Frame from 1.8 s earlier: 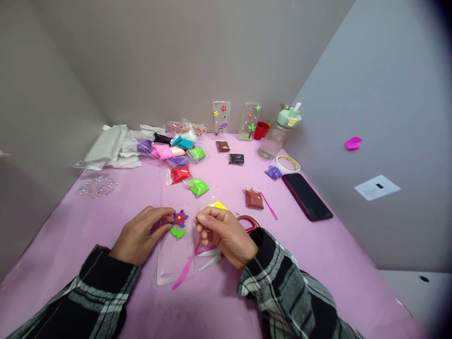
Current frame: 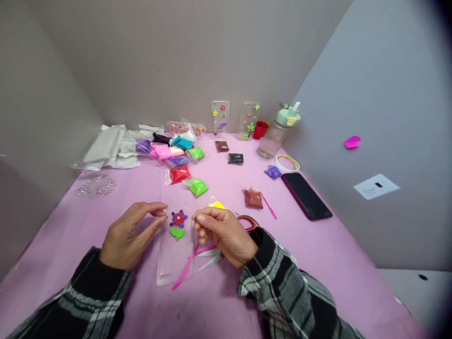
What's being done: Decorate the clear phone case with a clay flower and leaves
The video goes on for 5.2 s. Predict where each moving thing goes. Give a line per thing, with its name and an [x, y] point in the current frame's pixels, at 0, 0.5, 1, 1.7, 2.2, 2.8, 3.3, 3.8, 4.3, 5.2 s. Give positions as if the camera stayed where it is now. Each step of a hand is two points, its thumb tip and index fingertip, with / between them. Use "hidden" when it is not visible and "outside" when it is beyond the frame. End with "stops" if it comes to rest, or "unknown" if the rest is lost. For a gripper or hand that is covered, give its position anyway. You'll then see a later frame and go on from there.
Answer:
tiny piece of dark clay: [195, 218] [187, 228] [185, 228] [185, 229] [183, 227] [163, 220] [161, 211] [167, 218] hidden hidden
left hand: [163, 219]/[166, 208] [186, 236]/[189, 224] [178, 231]/[186, 227] [179, 232]/[187, 229] [176, 230]/[182, 229] [155, 221]/[161, 233] [157, 214]/[159, 210] [163, 219]/[164, 219] [159, 211]/[162, 212] [167, 215]/[160, 223]
right hand: [196, 216]/[193, 220] [187, 226]/[191, 232] [185, 228]/[186, 231] [186, 227]/[186, 234] [188, 228]/[190, 234] [199, 211]/[187, 220] [203, 221]/[197, 207] [204, 219]/[196, 207] [209, 205]/[198, 206] [202, 216]/[195, 207]

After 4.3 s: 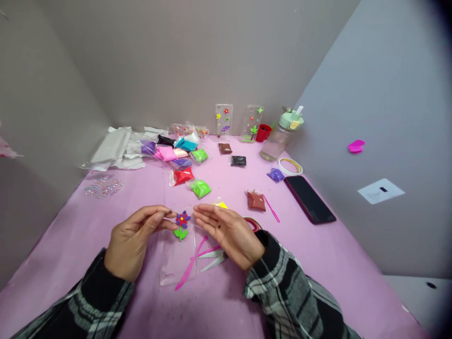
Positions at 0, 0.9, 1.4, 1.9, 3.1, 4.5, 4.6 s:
left hand: [164, 211]/[167, 212] [172, 215]/[165, 223] [167, 213]/[158, 213] [161, 209]/[158, 215] [175, 219]/[172, 214] [174, 217]/[171, 213] [173, 218]/[170, 223]
right hand: [213, 206]/[202, 208] [206, 218]/[199, 209] [208, 209]/[198, 208] [207, 219]/[200, 210] [208, 213]/[198, 208] [214, 203]/[198, 208] [213, 204]/[199, 208]

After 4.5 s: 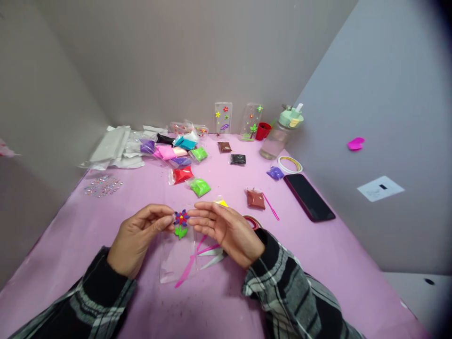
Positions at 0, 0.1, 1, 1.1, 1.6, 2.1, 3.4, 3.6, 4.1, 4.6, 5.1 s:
left hand: [173, 216]/[170, 212] [172, 216]/[169, 221] [171, 215]/[169, 208] [173, 216]/[171, 208] [168, 212]/[166, 221] [183, 224]/[184, 224] [184, 225]/[187, 215] [183, 225]/[188, 216] [183, 225]/[188, 216] [179, 224]/[187, 216] [190, 231]/[198, 228]
right hand: [213, 202]/[197, 206] [212, 202]/[198, 207] [213, 200]/[200, 207] [213, 200]/[200, 207] [213, 201]/[200, 209] [213, 200]/[201, 210] [212, 203]/[199, 211] [213, 202]/[199, 211] [212, 202]/[199, 212] [213, 201]/[200, 210] [209, 203]/[186, 210]

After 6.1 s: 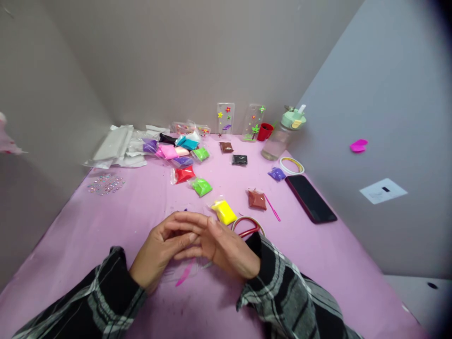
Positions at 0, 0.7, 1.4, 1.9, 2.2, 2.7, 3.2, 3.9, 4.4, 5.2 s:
left hand: [197, 233]/[196, 232] [179, 212]/[178, 217] [164, 207]/[169, 211] [189, 234]/[196, 226] [182, 230]/[191, 226] [179, 224]/[182, 236] [184, 229]/[182, 230] [186, 227]/[191, 225] [188, 231]/[184, 235] [186, 231]/[191, 230]
right hand: [209, 216]/[174, 217] [211, 206]/[207, 210] [210, 214]/[208, 216] [191, 227]/[190, 233] [194, 222]/[189, 228] [195, 223]/[188, 229] [195, 225]/[189, 228] [194, 229]/[189, 223] [193, 230]/[188, 226] [195, 224]/[190, 224]

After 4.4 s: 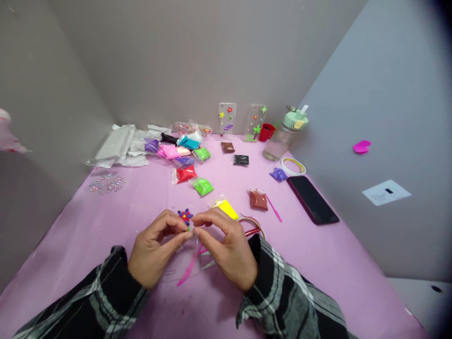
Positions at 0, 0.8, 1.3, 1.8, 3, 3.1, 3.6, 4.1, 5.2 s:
clear phone case with purple clay flower: [182, 247] [182, 247] [182, 247] [182, 247] [182, 247] [182, 247] [182, 247] [182, 247] [180, 230]
left hand: [189, 231]/[186, 235] [187, 231]/[193, 230] [187, 231]/[190, 233] [188, 232]/[189, 233] [161, 209]/[164, 213] [162, 209]/[164, 213] [159, 207]/[161, 213] [157, 224]/[162, 208] [155, 207]/[167, 205]
right hand: [195, 230]/[190, 226] [196, 224]/[192, 224] [194, 229]/[189, 229] [189, 235]/[191, 238] [191, 216]/[188, 216] [191, 216]/[187, 216] [193, 217]/[188, 218] [200, 232]/[193, 212] [197, 220]/[195, 210]

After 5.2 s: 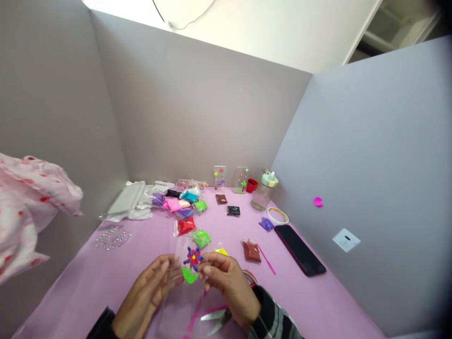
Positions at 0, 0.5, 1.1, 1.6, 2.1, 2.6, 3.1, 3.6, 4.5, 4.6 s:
clear phone case with purple clay flower: [185, 284] [191, 291] [191, 293] [191, 294] [192, 294] [192, 295] [188, 298] [186, 296] [186, 291] [183, 290]
left hand: [169, 260]/[175, 259] [178, 266]/[183, 271] [180, 272]/[184, 275] [184, 273]/[187, 275] [183, 273]/[187, 276] [183, 271]/[184, 273] [182, 271]/[187, 271] [184, 273]/[184, 281] [174, 264]/[178, 269] [169, 262]/[176, 265]
right hand: [202, 271]/[199, 262] [206, 266]/[202, 264] [208, 264]/[204, 265] [197, 286]/[201, 275] [200, 283]/[202, 277] [208, 266]/[206, 277] [200, 279]/[199, 276] [198, 283]/[196, 279] [195, 295]/[193, 282] [194, 303]/[191, 288]

